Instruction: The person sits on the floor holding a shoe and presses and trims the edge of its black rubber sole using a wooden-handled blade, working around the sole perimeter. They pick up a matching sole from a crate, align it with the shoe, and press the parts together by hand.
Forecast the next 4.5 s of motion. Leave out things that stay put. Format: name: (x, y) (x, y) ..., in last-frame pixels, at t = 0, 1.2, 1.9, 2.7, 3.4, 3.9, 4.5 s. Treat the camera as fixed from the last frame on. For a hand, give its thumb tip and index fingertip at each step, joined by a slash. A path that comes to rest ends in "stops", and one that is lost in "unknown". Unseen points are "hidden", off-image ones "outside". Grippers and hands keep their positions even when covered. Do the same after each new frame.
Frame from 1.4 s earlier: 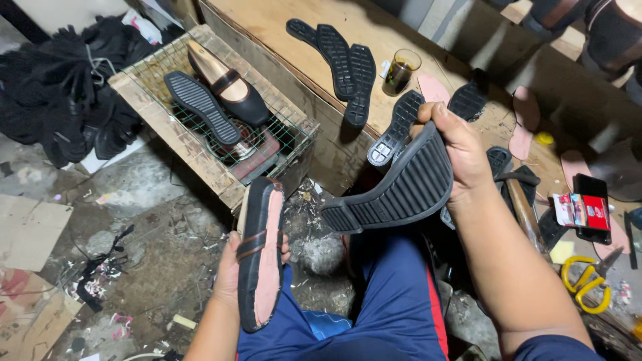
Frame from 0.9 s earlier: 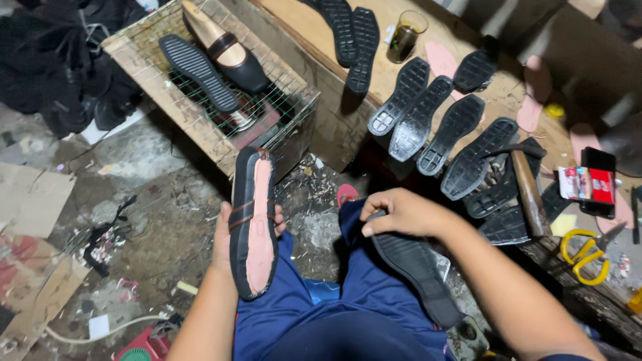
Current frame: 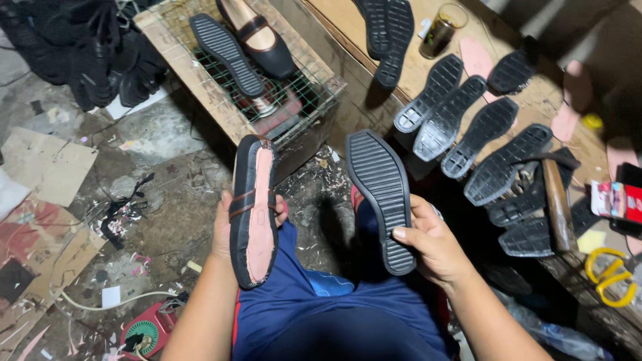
black strap shoe with pink underside: (255, 211) (214, 222) (224, 217) (219, 218) (230, 206) (232, 208) (250, 299)
black ribbed rubber sole: (382, 199) (274, 208) (281, 199) (308, 177) (234, 50) (239, 59) (239, 59)
black ribbed rubber sole: (227, 55) (227, 55) (244, 108) (249, 117) (249, 117) (247, 118) (295, 194)
left hand: (217, 183)/(275, 182) (183, 195)/(250, 195) (188, 197)/(254, 196) (183, 209)/(254, 193) (198, 182)/(258, 169) (194, 186)/(253, 175) (185, 293)/(231, 277)
right hand: (396, 233)/(391, 200) (276, 179)/(266, 171) (271, 90)/(247, 106) (309, 174)/(298, 165) (215, 50)/(228, 44) (221, 97)/(241, 83) (300, 208)/(292, 178)

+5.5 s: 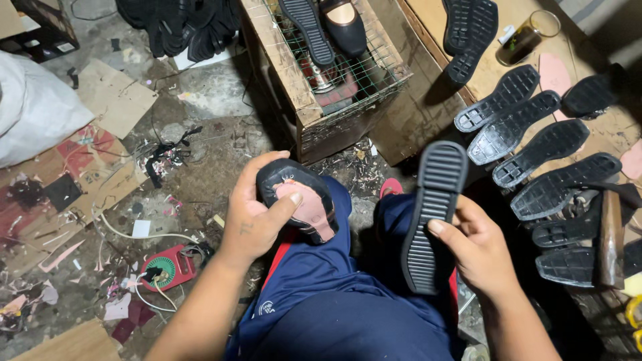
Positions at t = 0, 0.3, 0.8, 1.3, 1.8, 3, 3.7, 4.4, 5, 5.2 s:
black strap shoe with pink underside: (299, 201) (298, 192) (299, 191) (280, 182) (294, 185) (291, 182) (301, 215) (286, 197) (266, 210) (267, 211)
black ribbed rubber sole: (433, 216) (446, 220) (426, 263) (421, 263) (346, 228) (323, 212) (317, 203) (290, 174) (263, 203) (261, 204)
left hand: (296, 198)/(285, 157) (293, 176)/(282, 138) (275, 167)/(285, 138) (246, 138)/(251, 120) (292, 207)/(298, 146) (308, 191)/(303, 154) (282, 159)/(283, 138) (244, 130)/(248, 133) (254, 193)/(250, 173) (251, 193)/(245, 174)
right hand: (435, 227)/(433, 206) (468, 221)/(466, 223) (453, 276)/(450, 280) (427, 275)/(434, 260) (364, 223)/(354, 212) (344, 210)/(335, 200) (341, 211)/(331, 203) (343, 202)/(333, 190) (321, 247)/(315, 224) (322, 244)/(316, 224)

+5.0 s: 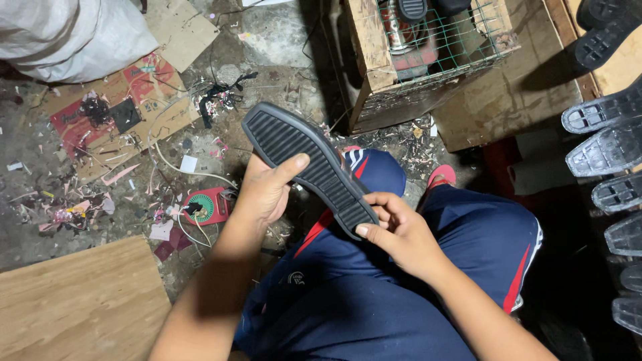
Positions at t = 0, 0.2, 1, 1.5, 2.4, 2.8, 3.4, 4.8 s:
black strap shoe with pink underside: (313, 178) (313, 179) (456, 228) (469, 244) (468, 240) (439, 238) (439, 245) (444, 245)
black ribbed rubber sole: (309, 168) (307, 169) (451, 253) (470, 270) (469, 260) (447, 259) (435, 273) (436, 267)
left hand: (305, 158)/(304, 134) (301, 158)/(298, 135) (382, 246)/(393, 215) (430, 284)/(430, 230) (422, 276)/(428, 239) (512, 208)/(519, 212) (483, 209)/(500, 215) (467, 286)/(493, 233)
right hand: (363, 230)/(361, 203) (364, 227)/(362, 203) (536, 283)/(551, 256) (525, 281)/(535, 263) (519, 267)/(527, 247) (504, 262)/(514, 239) (478, 277)/(496, 257) (456, 286)/(477, 267)

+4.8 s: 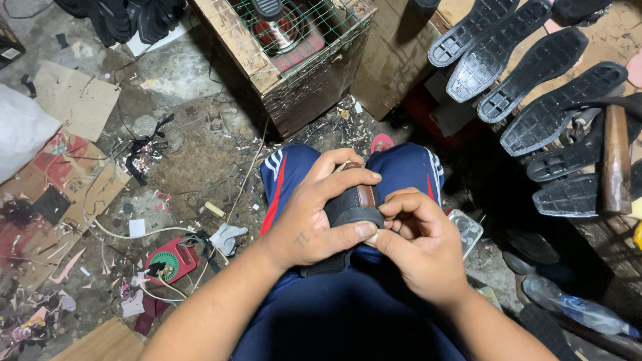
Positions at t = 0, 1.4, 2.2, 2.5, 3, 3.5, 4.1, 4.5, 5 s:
black strap shoe with pink underside: (346, 206) (324, 201) (332, 189) (329, 186) (329, 185) (326, 191) (327, 184) (330, 183) (353, 181)
black ribbed rubber sole: (346, 229) (333, 219) (325, 210) (322, 208) (322, 207) (319, 208) (321, 203) (323, 202) (354, 204)
left hand: (370, 234)/(375, 178) (331, 220)/(324, 188) (289, 209)/(289, 186) (290, 205)/(292, 184) (290, 206)/(292, 184) (303, 213)/(300, 187) (302, 203)/(293, 182) (309, 205)/(294, 181) (330, 203)/(335, 175)
right hand: (376, 239)/(386, 214) (337, 226)/(355, 191) (338, 217)/(344, 194) (337, 208)/(348, 199) (335, 201)/(352, 173) (313, 215)/(320, 196) (326, 208)/(330, 188) (328, 200)/(332, 178) (376, 203)/(382, 182)

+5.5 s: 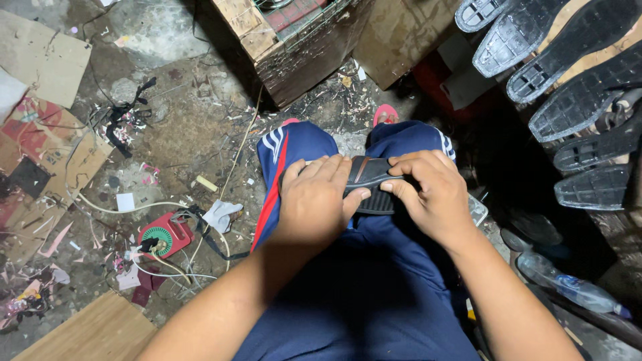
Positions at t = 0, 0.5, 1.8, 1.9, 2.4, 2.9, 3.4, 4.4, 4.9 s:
black strap shoe with pink underside: (367, 171) (371, 175) (369, 183) (368, 180) (363, 182) (364, 183) (388, 176) (360, 189) (362, 190)
black ribbed rubber sole: (369, 200) (378, 201) (377, 203) (375, 201) (365, 204) (364, 204) (402, 194) (358, 209) (359, 209)
left hand: (368, 194)/(349, 160) (369, 195)/(354, 166) (391, 199)/(384, 163) (389, 200)/(384, 161) (420, 203)/(413, 165) (416, 204)/(412, 172) (419, 193)/(413, 158) (357, 210)/(355, 191) (360, 201)/(357, 193)
right hand: (384, 186)/(397, 175) (405, 193)/(414, 171) (421, 201)/(433, 181) (424, 203)/(436, 179) (432, 199)/(438, 190) (427, 204)/(437, 188) (433, 204)/(478, 148) (372, 208)/(382, 196) (370, 197)/(381, 195)

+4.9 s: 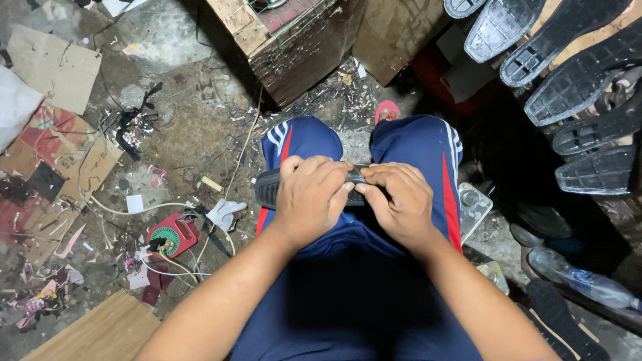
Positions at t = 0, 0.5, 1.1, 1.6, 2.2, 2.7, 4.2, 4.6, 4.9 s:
black strap shoe with pink underside: (351, 176) (354, 186) (356, 186) (359, 184) (331, 178) (328, 183) (320, 189) (335, 194) (334, 188)
black ribbed rubber sole: (349, 196) (349, 203) (351, 205) (354, 202) (330, 199) (329, 203) (316, 209) (332, 213) (331, 206)
left hand: (350, 187)/(347, 179) (354, 196)/(351, 182) (367, 201)/(356, 188) (373, 192)/(360, 173) (326, 195)/(316, 181) (324, 197)/(310, 187) (314, 217)/(299, 182) (328, 221)/(314, 186) (331, 217)/(322, 176)
right hand: (360, 184)/(371, 181) (369, 198)/(385, 167) (380, 203)/(393, 186) (384, 199)/(397, 180) (345, 195)/(350, 180) (342, 195)/(357, 171) (339, 213)/(338, 195) (352, 215)/(361, 191) (350, 218)/(353, 193)

